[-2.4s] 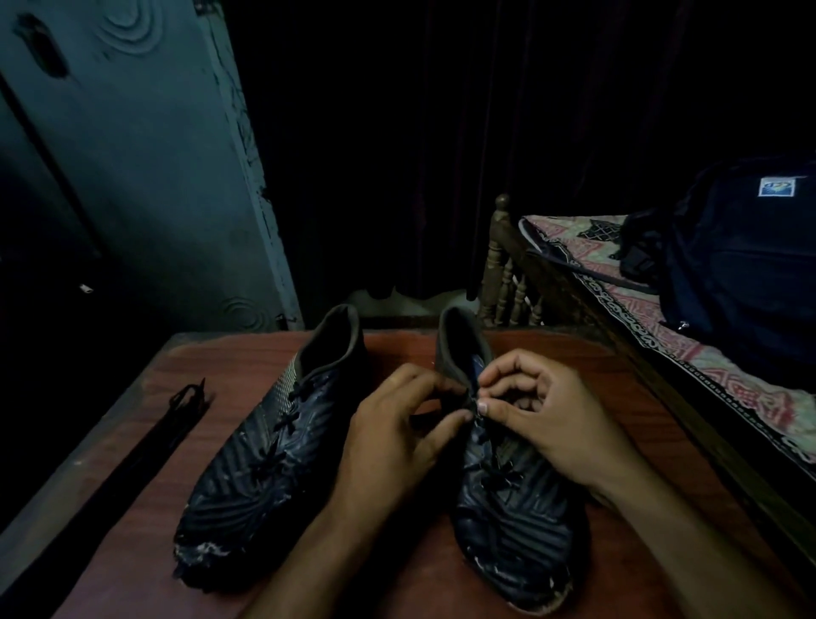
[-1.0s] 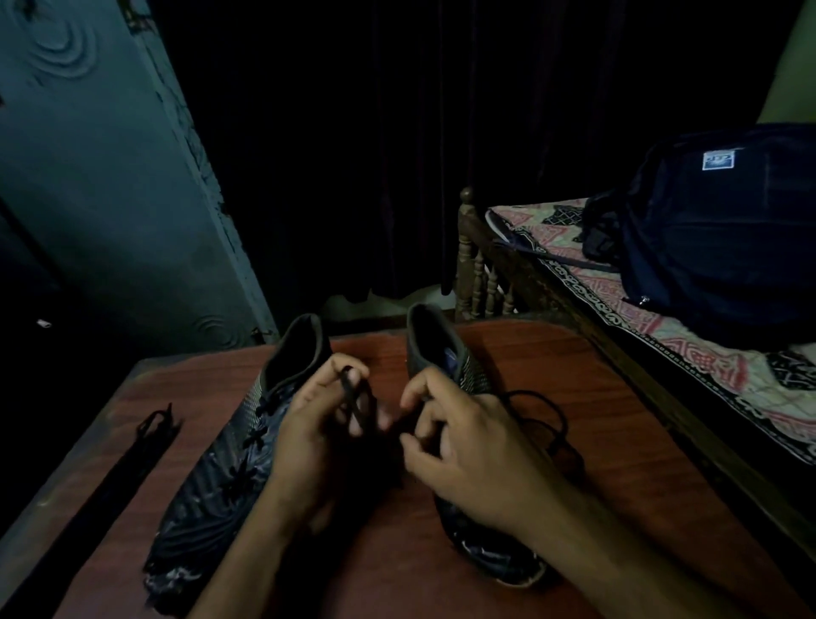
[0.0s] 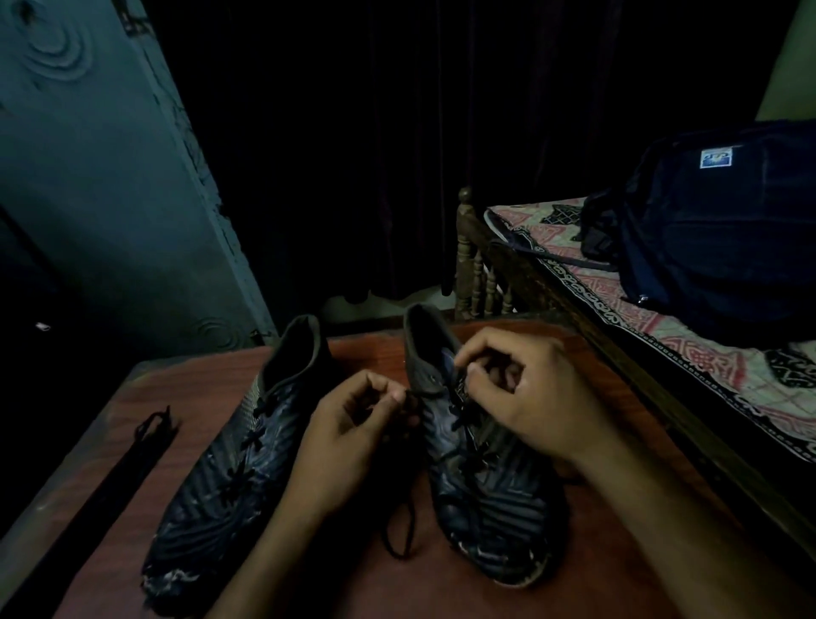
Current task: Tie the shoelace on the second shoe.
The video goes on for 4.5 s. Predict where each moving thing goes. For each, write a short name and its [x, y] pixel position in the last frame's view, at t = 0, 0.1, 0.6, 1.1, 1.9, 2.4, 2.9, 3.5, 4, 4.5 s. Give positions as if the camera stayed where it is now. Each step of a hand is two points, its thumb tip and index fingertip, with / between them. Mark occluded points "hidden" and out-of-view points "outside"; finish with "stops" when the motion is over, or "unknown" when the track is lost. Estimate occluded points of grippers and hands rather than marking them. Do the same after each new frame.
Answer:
black football shoe: [479, 457] [472, 457] [430, 449] [436, 460] [442, 453] [442, 453] [435, 450] [442, 455] [439, 454] [439, 468]
black shoelace threaded in shoe: [446, 401] [444, 404] [426, 390] [431, 401] [439, 400] [432, 394] [431, 387] [439, 394] [433, 388] [435, 402]
left hand: [404, 390]/[408, 407] [393, 382]/[401, 399] [387, 383]/[393, 376] [420, 390]/[434, 348] [442, 398]/[450, 393] [411, 395]/[423, 389] [379, 387]/[386, 393] [438, 406]/[436, 404] [410, 390]/[428, 376] [407, 387]/[430, 359]
right hand: [464, 368]/[462, 373] [451, 397]/[470, 397] [446, 361]/[472, 406] [425, 369]/[442, 413] [432, 366]/[443, 413] [458, 340]/[481, 393] [492, 321]/[513, 376] [445, 357]/[475, 404] [449, 393]/[425, 369] [439, 402]/[434, 390]

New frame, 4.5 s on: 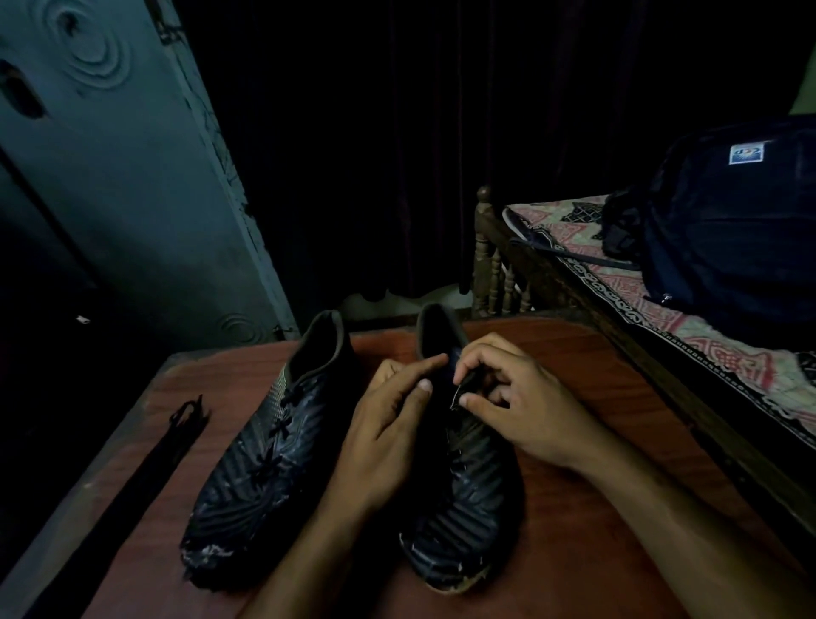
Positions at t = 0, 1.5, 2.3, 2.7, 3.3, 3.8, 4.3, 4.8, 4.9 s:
black football shoe: [459, 459] [443, 461] [443, 453] [440, 452] [442, 453] [446, 449] [450, 439] stops
black shoelace threaded in shoe: [455, 396] [445, 404] [455, 389] [451, 391] [454, 394] [469, 380] [474, 372] [449, 388] [447, 390]
left hand: [428, 381]/[450, 354] [443, 400]/[439, 378] [390, 368]/[418, 347] [386, 375]/[414, 352] [389, 393]/[413, 354] [424, 392]/[427, 381] [407, 378]/[407, 392] [383, 378]/[391, 399] [375, 386]/[385, 402]
right hand: [459, 396]/[455, 384] [449, 406]/[451, 397] [486, 352]/[497, 360] [501, 325]/[498, 346] [470, 376]/[479, 383] [536, 319]/[521, 337] [562, 314]/[539, 328] [541, 327]/[538, 359] [544, 330]/[543, 360]

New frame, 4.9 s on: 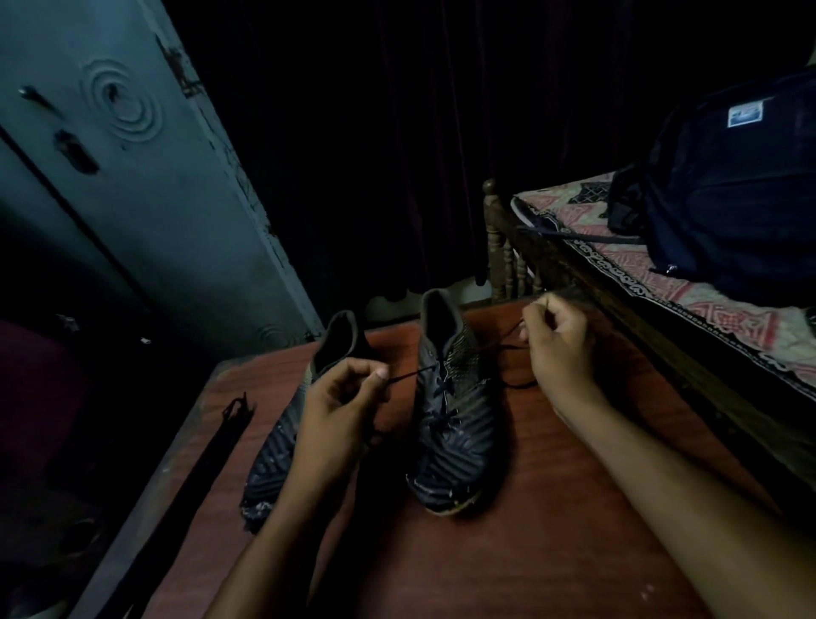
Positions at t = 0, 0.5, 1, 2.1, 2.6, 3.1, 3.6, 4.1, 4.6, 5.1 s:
black shoelace threaded in shoe: [444, 366] [409, 363] [470, 358] [445, 377] [442, 342] [480, 369] [461, 381] [456, 377] stops
left hand: [381, 367]/[390, 380] [299, 345]/[324, 342] [426, 310]/[417, 316] [417, 374]/[413, 384] [396, 335]/[398, 341] [421, 353]/[433, 326] [431, 364]/[440, 342] [433, 368]/[439, 346] [442, 363]/[441, 356] [437, 361]/[439, 360]
right hand: [527, 308]/[530, 334] [473, 340]/[469, 342] [432, 375]/[474, 280] [494, 311]/[480, 316] [458, 331]/[465, 347] [512, 303]/[496, 333] [458, 345]/[452, 340] [456, 350]/[458, 341] [441, 352]/[459, 329] [449, 357]/[454, 353]

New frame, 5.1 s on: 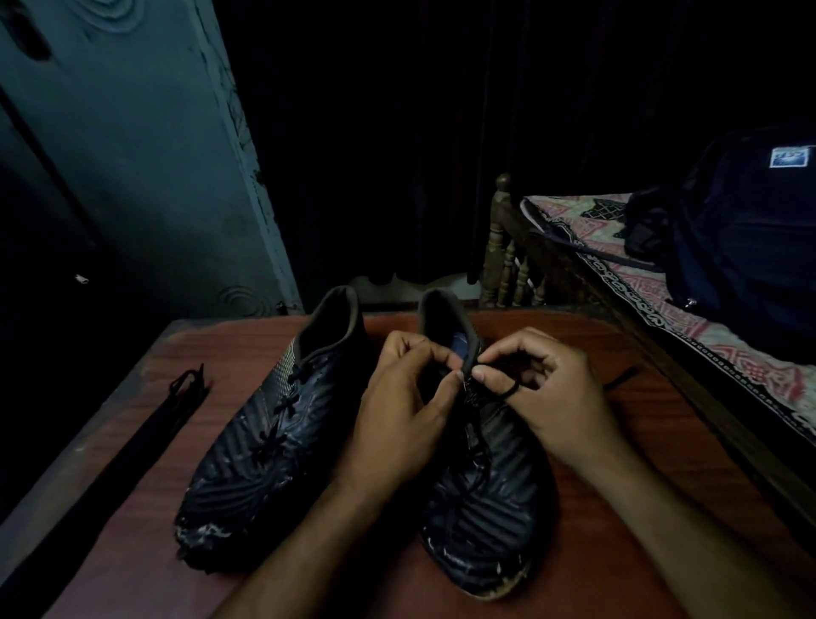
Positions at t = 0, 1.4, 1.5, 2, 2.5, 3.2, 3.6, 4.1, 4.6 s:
black football shoe: [482, 453] [484, 448] [484, 448] [481, 451] [484, 459] [484, 458] [482, 456] [470, 461] [456, 476]
black shoelace threaded in shoe: [473, 393] [469, 381] [469, 382] [464, 385] [471, 391] [450, 366] [450, 371] [441, 357] [444, 379]
left hand: [458, 370]/[462, 370] [401, 328]/[410, 350] [388, 325]/[403, 344] [433, 345]/[448, 344] [436, 349]/[448, 355] [367, 320]/[385, 323] [410, 328]/[424, 340] [414, 340]/[423, 336] [427, 349]/[445, 341]
right hand: [474, 368]/[482, 364] [530, 328]/[502, 343] [508, 338]/[494, 346] [499, 360]/[486, 372] [506, 358]/[503, 385] [500, 378]/[469, 362] [487, 382]/[476, 354] [473, 389]/[467, 365] [457, 404]/[454, 376]

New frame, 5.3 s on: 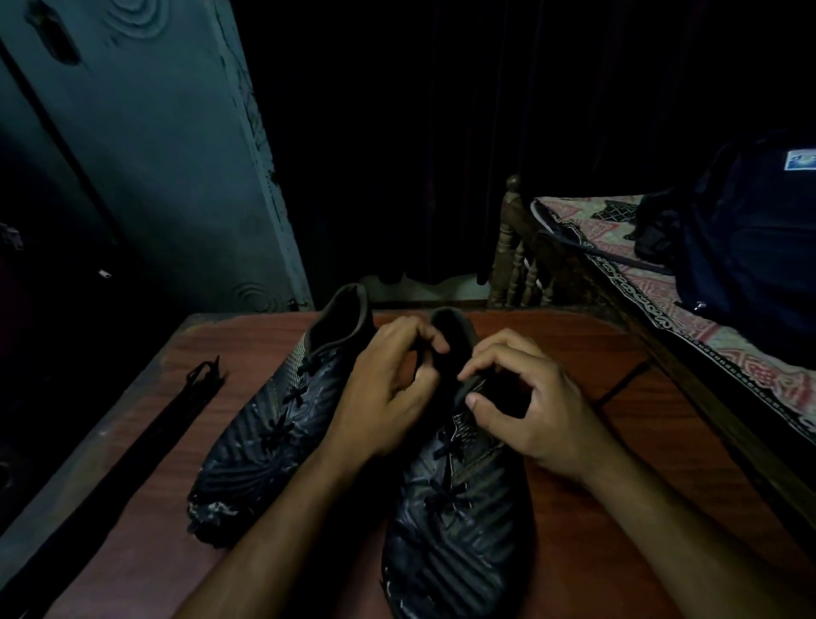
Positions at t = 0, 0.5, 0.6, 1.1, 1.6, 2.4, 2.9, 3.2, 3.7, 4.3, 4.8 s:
black football shoe: [456, 477] [459, 481] [455, 482] [465, 472] [451, 480] [451, 480] [451, 480] [451, 480] [468, 460] [480, 454] [478, 455]
black shoelace threaded in shoe: [449, 393] [467, 433] [466, 442] [462, 449] [381, 355] [436, 319] [437, 428] [449, 404] [455, 397] [470, 384] [471, 385]
left hand: [428, 365]/[443, 350] [414, 357]/[439, 359] [410, 375]/[439, 375] [428, 384]/[441, 358] [427, 369]/[450, 353] [428, 340]/[428, 345] [425, 347]/[434, 340] [431, 376]/[434, 375] [445, 391]/[442, 386] [462, 369]/[458, 374] [463, 375]/[457, 373]
right hand: [467, 394]/[463, 377] [481, 431]/[481, 437] [466, 442]/[476, 450] [468, 417]/[510, 485] [390, 242]/[349, 266] [442, 280]/[427, 275] [455, 495]/[452, 491] [503, 409]/[491, 407] [471, 369]/[464, 375] [482, 370]/[473, 363] [475, 377]/[473, 374]

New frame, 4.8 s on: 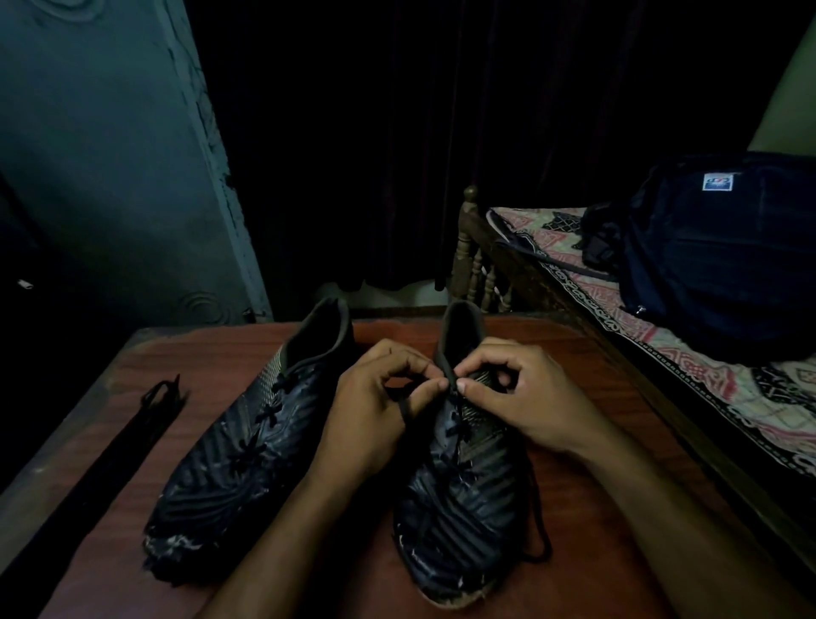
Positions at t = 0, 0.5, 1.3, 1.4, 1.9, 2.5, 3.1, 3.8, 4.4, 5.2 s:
black shoelace threaded in shoe: [453, 393] [450, 390] [463, 374] [466, 373] [473, 378] [489, 367] [470, 387] [473, 395] [470, 373] [467, 375]
left hand: [445, 383]/[440, 382] [439, 386]/[442, 371] [408, 391]/[449, 363] [412, 388]/[452, 363] [413, 386]/[454, 361] [415, 387]/[453, 362] [446, 390]/[465, 374] [481, 409]/[476, 392] [459, 394]/[441, 393] [435, 383]/[452, 364]
right hand: [455, 384]/[455, 382] [455, 381]/[456, 382] [489, 343]/[491, 351] [514, 326]/[511, 337] [489, 348]/[503, 362] [566, 286]/[565, 333] [470, 372]/[498, 381] [473, 391]/[488, 390] [489, 360]/[497, 366] [493, 342]/[507, 346]

